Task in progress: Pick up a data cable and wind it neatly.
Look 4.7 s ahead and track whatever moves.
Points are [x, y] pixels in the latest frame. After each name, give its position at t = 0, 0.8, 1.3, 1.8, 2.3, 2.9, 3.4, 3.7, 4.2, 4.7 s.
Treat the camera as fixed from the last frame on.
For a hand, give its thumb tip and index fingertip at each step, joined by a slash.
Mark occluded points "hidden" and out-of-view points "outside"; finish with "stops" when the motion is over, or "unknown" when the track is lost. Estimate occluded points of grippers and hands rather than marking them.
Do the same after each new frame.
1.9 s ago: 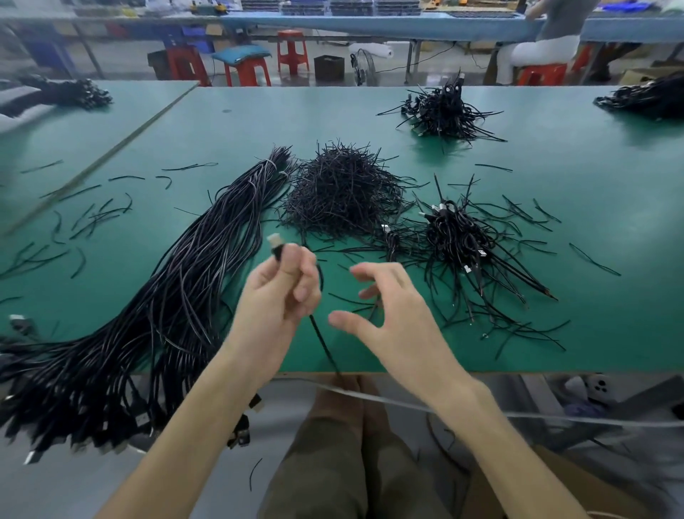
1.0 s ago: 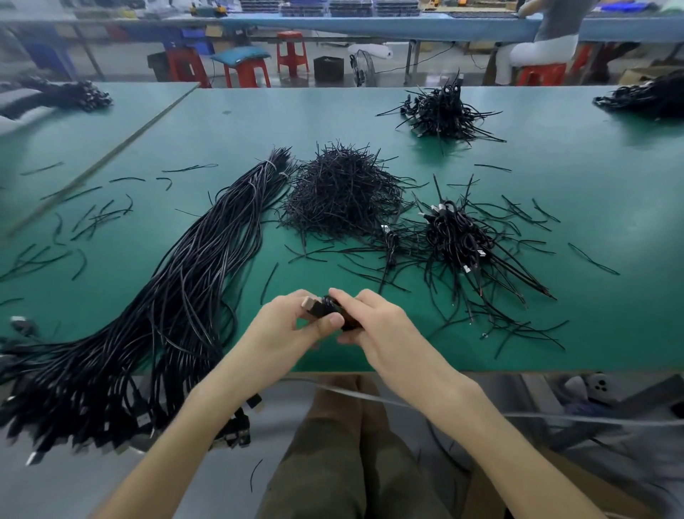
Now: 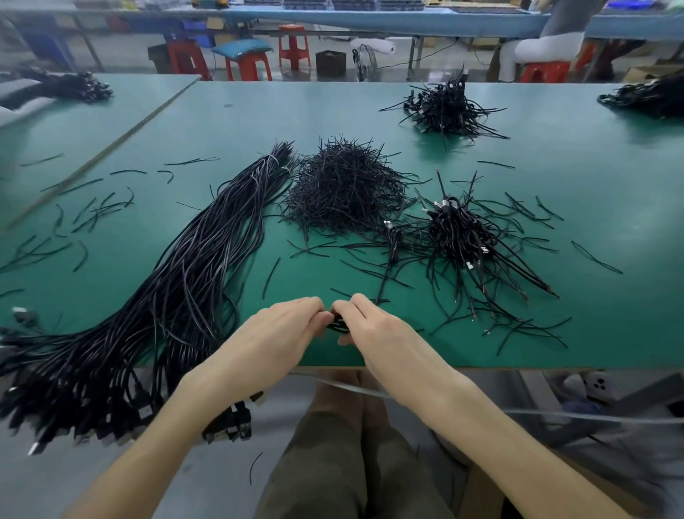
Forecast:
black USB data cable: [337, 322] [306, 274] [314, 277] [313, 276] [311, 277] [317, 276] [343, 278] [335, 289] [333, 307] [331, 300]
black twist tie: hidden [357, 307] [357, 307] [357, 307] [355, 296] [348, 285] [333, 282] [338, 299] [335, 314] [328, 311]
left hand: [329, 309]/[314, 332] [294, 276]/[295, 306] [302, 280]/[302, 309] [301, 279]/[306, 307] [299, 280]/[306, 308] [305, 278]/[314, 306] [331, 276]/[330, 314] [326, 277]/[324, 315] [328, 294]/[317, 333] [321, 291]/[314, 329]
right hand: [353, 326]/[334, 317] [407, 303]/[386, 286] [400, 296]/[390, 285] [378, 287]/[384, 289] [377, 289]/[384, 294] [366, 292]/[368, 304] [340, 292]/[340, 308] [335, 306]/[346, 293] [334, 318]/[331, 314] [334, 309]/[333, 329]

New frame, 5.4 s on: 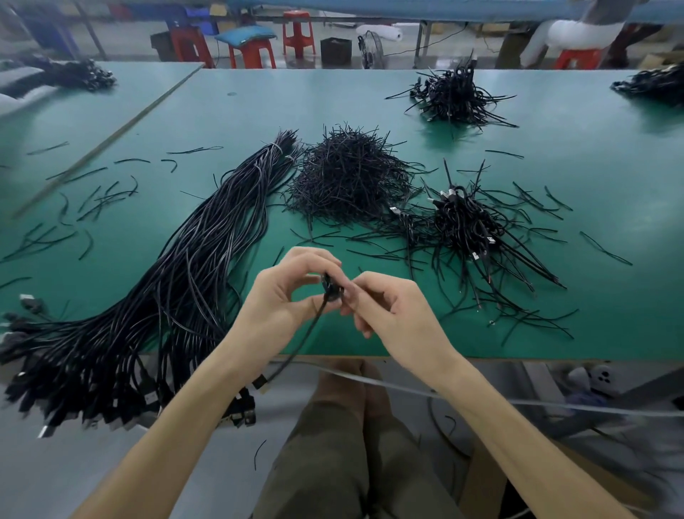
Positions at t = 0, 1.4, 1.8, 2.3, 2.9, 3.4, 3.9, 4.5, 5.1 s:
black USB data cable: [331, 289] [339, 279] [333, 277] [333, 296] [342, 318] [359, 293] [367, 288] [459, 195] [462, 197]
black twist tie: hidden hidden [330, 280] [336, 294] [347, 289] [356, 286] hidden hidden hidden
left hand: [338, 304]/[346, 284] [339, 286]/[340, 268] [312, 281]/[342, 261] [340, 305]/[344, 275] [333, 301]/[350, 300] [360, 287]/[359, 278] [351, 291]/[360, 279] [237, 244]/[227, 234] [276, 214]/[263, 223]
right hand: [346, 287]/[341, 310] [344, 288]/[347, 306] [344, 277]/[346, 306] [343, 292]/[342, 319] [347, 305]/[356, 325] [374, 280]/[381, 287] [378, 289]/[388, 282] [458, 200]/[472, 198] [358, 252]/[347, 223]

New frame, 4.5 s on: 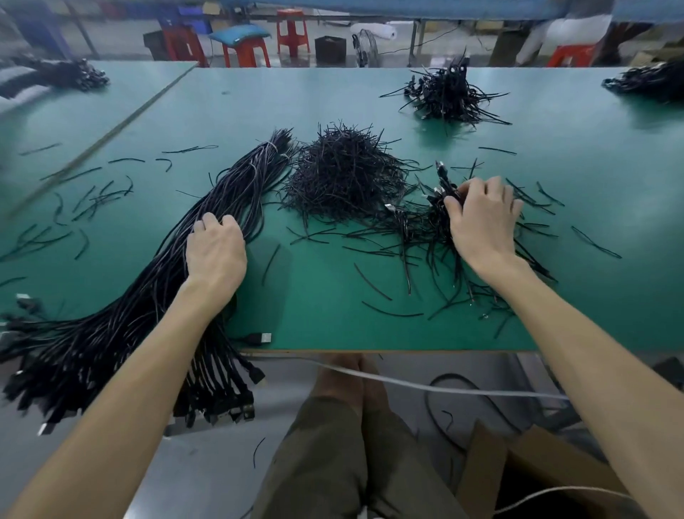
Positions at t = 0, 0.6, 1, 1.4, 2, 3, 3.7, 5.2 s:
black USB data cable: hidden [270, 200] [328, 232] [336, 240] [350, 267] [345, 257] [327, 259] [314, 280]
left hand: [232, 242]/[223, 233] [271, 211]/[258, 220] [332, 250]/[334, 260] [307, 255]/[301, 285] [345, 262]/[340, 274] [350, 263]/[361, 278] [321, 230]/[349, 225] [304, 244]/[321, 259]
right hand: [451, 196]/[465, 194] [353, 248]/[342, 219] [349, 262]/[328, 237] [447, 189]/[423, 196] [362, 276]/[354, 277] [351, 224]/[380, 275] [340, 230]/[357, 285] [309, 303]/[316, 274]

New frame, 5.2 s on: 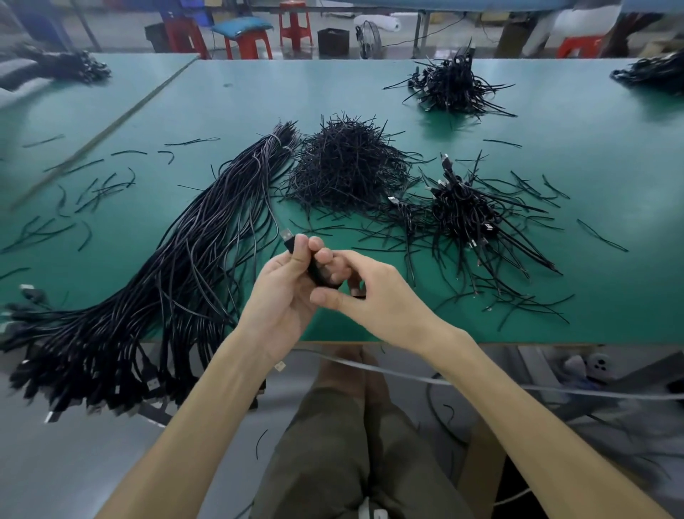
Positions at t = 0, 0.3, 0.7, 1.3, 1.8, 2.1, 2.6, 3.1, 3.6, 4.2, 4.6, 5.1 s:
black USB data cable: [316, 271] [324, 266] [325, 274] [306, 301] [344, 285] [338, 292] [316, 239] [318, 241] [337, 250] [348, 256] [345, 262] [358, 281]
black twist tie: [374, 277] [374, 277] [374, 277] [374, 277] [374, 277] [374, 277] [374, 277] [373, 277] [361, 253] [343, 266] hidden hidden
left hand: [306, 235]/[323, 250] [310, 237]/[331, 258] [321, 247]/[316, 288] [324, 264]/[320, 316] [343, 268]/[321, 303] [345, 267]/[331, 312] [308, 231]/[300, 270] [310, 233]/[305, 271] [324, 237]/[323, 281] [335, 242]/[321, 286] [336, 248]/[321, 289] [355, 260]/[347, 307]
right hand: [311, 293]/[318, 265] [326, 285]/[327, 256] [337, 282]/[350, 290] [346, 297]/[347, 301] [334, 293]/[355, 294] [344, 286]/[356, 286] [380, 276]/[396, 253] [393, 285]/[405, 289] [356, 257]/[360, 277] [351, 261]/[353, 278] [331, 276]/[345, 253] [334, 305]/[333, 267]

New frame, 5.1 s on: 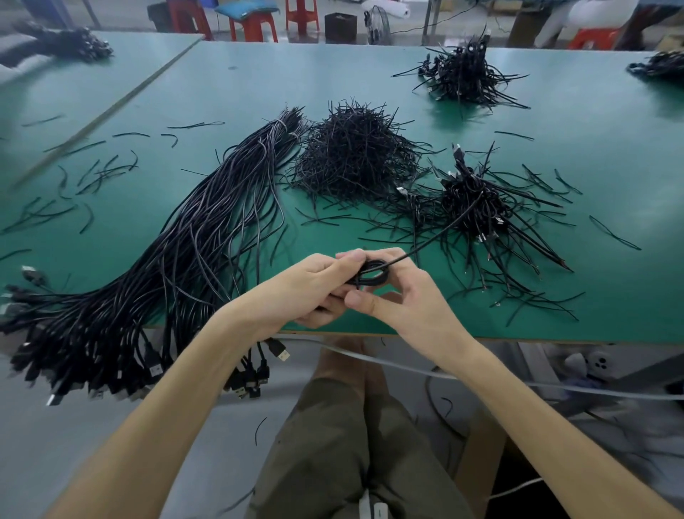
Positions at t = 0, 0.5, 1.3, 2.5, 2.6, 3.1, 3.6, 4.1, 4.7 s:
black USB data cable: [368, 273] [381, 287] [379, 278] [383, 246] [394, 240] [407, 204] [358, 245] [376, 232] [369, 232]
left hand: [365, 251]/[356, 299] [384, 255]/[363, 313] [374, 247]/[352, 298] [379, 252]/[397, 218] [393, 248]/[414, 209] [410, 205]/[413, 211] [367, 222]/[354, 250] [359, 245]/[387, 173] [378, 207]/[342, 228]
right hand: [343, 297]/[343, 257] [362, 307]/[374, 300] [369, 291]/[367, 297] [380, 252]/[382, 273] [379, 253]/[374, 269] [385, 232]/[380, 245] [371, 240]/[380, 247] [383, 239]/[394, 242] [394, 221]/[402, 234]

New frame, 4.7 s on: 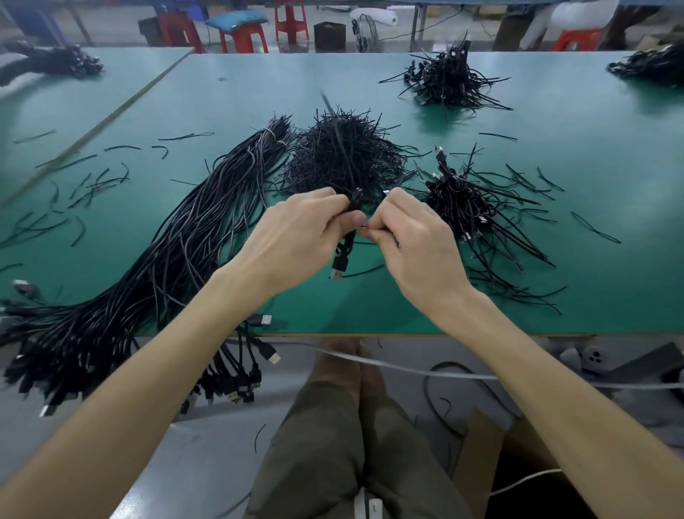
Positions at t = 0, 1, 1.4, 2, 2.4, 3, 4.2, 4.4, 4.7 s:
black USB data cable: [347, 233] [455, 177] [461, 181] stops
black USB data cable: hidden hidden [236, 206] [335, 247] [349, 238] [351, 244] [325, 237] [314, 240] [343, 232]
left hand: [359, 209]/[324, 231] [275, 219]/[249, 219] [263, 235]/[248, 239] [362, 257]/[362, 260] [320, 254]/[312, 284] [331, 236]/[331, 236] [307, 205]/[353, 202] [281, 179]/[277, 209] [343, 237]/[359, 243]
right hand: [375, 222]/[384, 235] [459, 182]/[462, 171] [466, 209]/[491, 186] [365, 271]/[348, 219] [416, 214]/[398, 216] [371, 241]/[373, 263] [340, 223]/[363, 279] [361, 232]/[392, 278] [359, 201]/[359, 252]

